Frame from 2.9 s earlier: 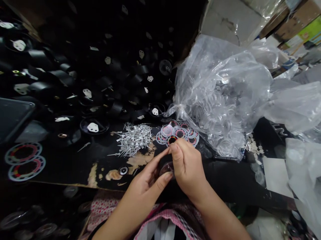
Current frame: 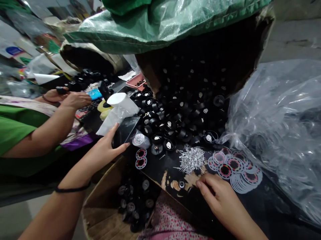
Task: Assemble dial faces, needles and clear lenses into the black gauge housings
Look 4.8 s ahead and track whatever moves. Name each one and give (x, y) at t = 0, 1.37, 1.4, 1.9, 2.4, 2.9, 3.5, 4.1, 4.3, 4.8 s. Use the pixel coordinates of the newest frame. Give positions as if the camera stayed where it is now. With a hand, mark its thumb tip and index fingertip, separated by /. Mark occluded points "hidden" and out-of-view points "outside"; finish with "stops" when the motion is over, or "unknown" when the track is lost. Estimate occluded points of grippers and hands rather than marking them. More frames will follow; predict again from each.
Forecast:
black gauge housing: (169, 145) (169, 145) (169, 145) (167, 144) (190, 178) (193, 183) (192, 186) (197, 181) (201, 182) (195, 178)
black smartphone: (125, 131) (127, 133) (127, 133) (127, 133) (127, 133) (137, 126) (132, 134) stops
red and grey ring dial face: hidden hidden hidden hidden hidden hidden hidden (227, 175) (215, 188) (212, 185)
left hand: (127, 142)/(117, 123) (173, 150)/(172, 136) (174, 150)/(173, 136) (170, 148)/(167, 136) (150, 143)/(148, 127) (146, 124)/(136, 112) (186, 186)/(190, 175) (190, 172)/(198, 172) (194, 175)/(203, 173) (189, 173)/(196, 169)
right hand: (199, 180)/(199, 190) (198, 182)/(199, 193) (198, 182)/(199, 193) (198, 178)/(199, 188) (195, 177)/(199, 187) (201, 183)/(205, 190) (195, 191)/(202, 198) (226, 172)/(223, 167) (217, 184)/(209, 174) (216, 182)/(207, 172)

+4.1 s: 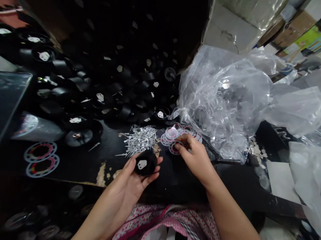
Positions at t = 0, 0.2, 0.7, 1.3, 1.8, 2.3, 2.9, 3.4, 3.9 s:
black gauge housing: (145, 163) (149, 162) (142, 160) (157, 164) (130, 171) (123, 159) (130, 160) (134, 161) (155, 158)
red and grey ring dial face: (176, 148) (164, 163) (161, 160) (159, 165) (130, 172) (122, 159) (128, 160) (133, 161) (154, 159)
white gauge needle: hidden hidden hidden hidden hidden hidden hidden (150, 157) (156, 162)
left hand: (136, 155)/(147, 153) (140, 157)/(151, 152) (134, 157)/(143, 151) (152, 165)/(156, 154) (133, 172)/(134, 162) (125, 156)/(128, 151) (128, 160)/(129, 155) (133, 158)/(136, 152) (154, 157)/(154, 149)
right hand: (175, 145)/(172, 142) (166, 158)/(158, 151) (165, 157)/(156, 150) (164, 158)/(165, 157) (155, 159)/(153, 161) (154, 150)/(154, 153) (152, 151)/(153, 154) (153, 158)/(153, 162) (161, 163)/(159, 167)

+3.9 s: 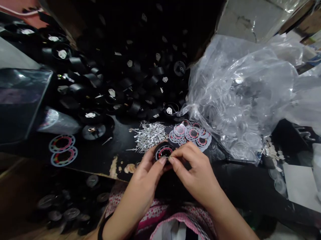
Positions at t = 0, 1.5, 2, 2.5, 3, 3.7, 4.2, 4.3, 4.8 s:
black gauge housing: (165, 153) (165, 161) (163, 166) (164, 160) (184, 164) (182, 160) (183, 164) (182, 163) (175, 159)
thin black rod tool: (242, 162) (242, 162) (242, 162) (243, 161) (196, 165) (207, 162) (214, 159) (233, 158) (240, 159)
red and grey ring dial face: (165, 155) hidden hidden (164, 160) (184, 164) (182, 158) (183, 164) (182, 162) (175, 160)
white gauge needle: (167, 157) (168, 166) (167, 170) (164, 159) (185, 163) (183, 163) (182, 163) (182, 161) (175, 159)
left hand: (164, 153)/(164, 145) (169, 166)/(168, 153) (167, 169)/(168, 157) (161, 157)/(165, 151) (180, 158)/(185, 160) (184, 159)/(185, 161) (178, 159)/(181, 159) (175, 158)/(180, 158) (171, 154)/(172, 148)
right hand: (171, 159)/(169, 163) (176, 163)/(174, 171) (175, 168)/(176, 179) (255, 159)/(246, 158) (220, 161)/(211, 163) (190, 170)/(189, 183) (228, 155)/(225, 161) (244, 154)/(239, 155) (183, 161)/(179, 161)

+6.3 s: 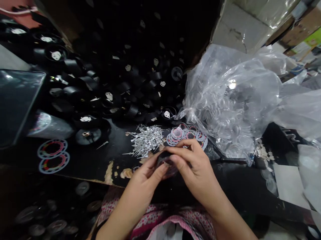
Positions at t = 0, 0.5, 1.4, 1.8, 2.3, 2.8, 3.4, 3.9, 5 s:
black gauge housing: (167, 164) (114, 196) hidden hidden hidden hidden hidden hidden hidden
black gauge housing: (92, 134) (92, 134) (147, 161) (168, 166) (157, 170) (156, 171) (152, 161) (164, 159) (117, 171)
red and grey ring dial face: hidden hidden hidden hidden hidden (190, 137) (178, 151) (166, 160) (113, 172)
left hand: (169, 161)/(169, 150) (114, 194)/(119, 178) (135, 162)/(131, 148) (161, 162)/(160, 150) (152, 166)/(153, 156) (154, 164)/(160, 159) (145, 153)/(156, 149) (167, 164)/(166, 152) (114, 168)/(117, 164)
right hand: (171, 155)/(164, 152) (156, 158)/(153, 165) (144, 171)/(147, 151) (160, 172)/(165, 147) (158, 184)/(158, 156) (189, 140)/(191, 130) (178, 153)/(174, 144) (170, 155)/(168, 153) (144, 156)/(146, 156)

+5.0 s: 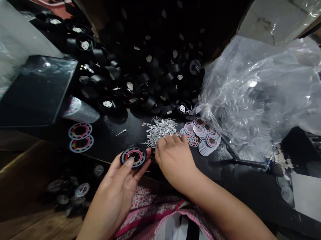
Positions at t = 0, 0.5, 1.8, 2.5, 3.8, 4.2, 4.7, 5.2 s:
black gauge housing: (133, 158) (150, 151) (172, 157) (176, 158) (195, 160) (196, 161) (190, 156) (192, 154)
thin black rod tool: (251, 163) (251, 163) (251, 163) (250, 162) hidden (208, 162) (242, 160) (260, 164)
red and grey ring dial face: (133, 158) (150, 153) (174, 162) (176, 158) (195, 158) (196, 160) (190, 156) (192, 154)
white gauge needle: hidden (168, 149) (175, 163) (175, 158) hidden (195, 160) (190, 156) (192, 154)
left hand: (134, 154)/(137, 151) (149, 150)/(152, 145) (174, 162)/(175, 153) (180, 153)/(176, 150) (196, 159)/(197, 157) (196, 158)/(198, 155) (185, 153)/(190, 151) (188, 151)/(191, 149)
right hand: (159, 147)/(160, 148) (169, 151)/(170, 156) (182, 161)/(184, 173) (268, 158)/(262, 153) (205, 166)/(204, 178) (223, 161)/(218, 173) (258, 159)/(254, 160) (265, 161)/(259, 157)

